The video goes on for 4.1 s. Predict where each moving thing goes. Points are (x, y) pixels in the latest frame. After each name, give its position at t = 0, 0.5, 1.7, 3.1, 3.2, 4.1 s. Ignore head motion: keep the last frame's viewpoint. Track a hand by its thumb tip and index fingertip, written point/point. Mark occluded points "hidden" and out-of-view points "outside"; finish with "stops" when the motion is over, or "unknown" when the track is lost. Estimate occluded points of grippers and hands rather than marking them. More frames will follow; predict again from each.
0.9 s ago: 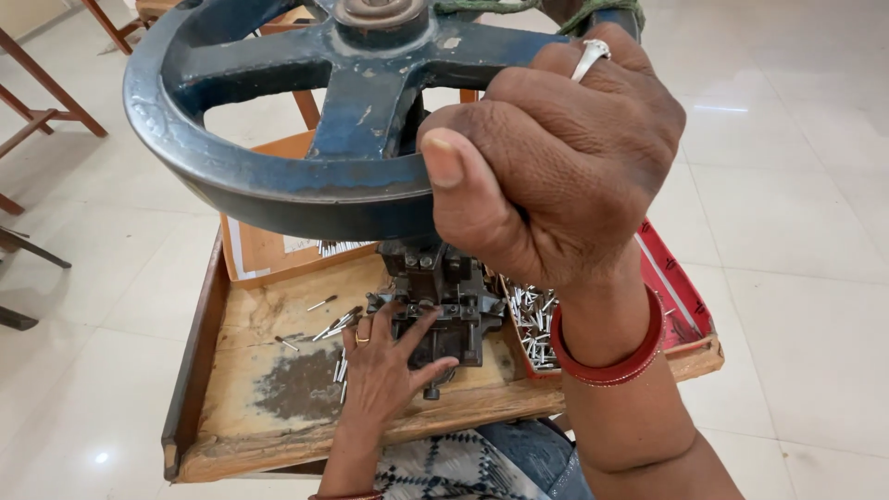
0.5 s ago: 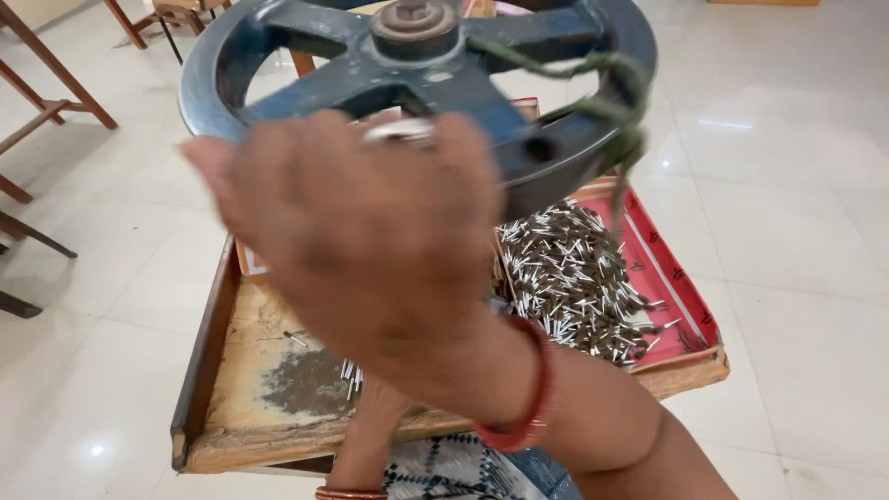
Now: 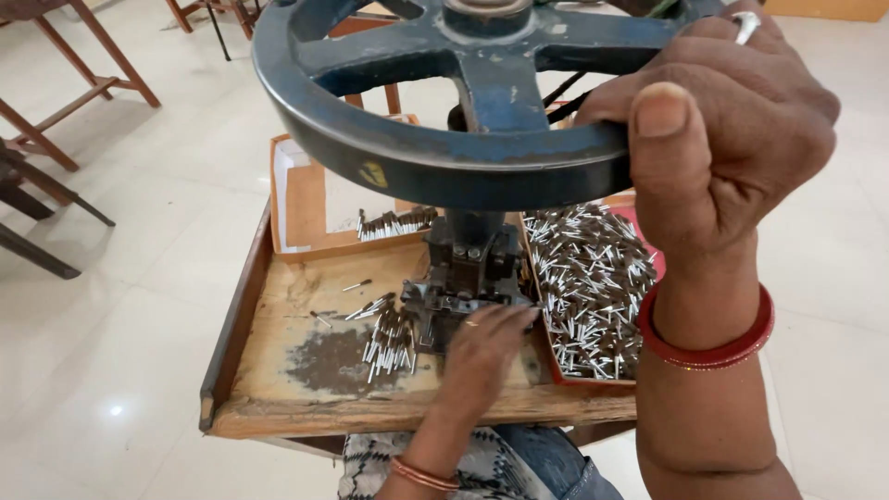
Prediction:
blue metal press handwheel: (486, 53) (505, 55) (547, 31) (516, 51) (525, 49) (476, 62)
small metal pin with dark tip: hidden hidden (481, 292) (540, 372) (540, 372) hidden
left hand: (517, 322)/(524, 305) (360, 322)/(357, 319) (494, 344)/(480, 300) (454, 325)/(448, 318) (476, 317)/(468, 313) (477, 337)/(469, 304)
right hand: (679, 102)/(607, 113) (599, 115)/(567, 119) (561, 100)/(562, 139) (607, 120)/(572, 116) (610, 113)/(578, 115) (276, 131)/(363, 170)

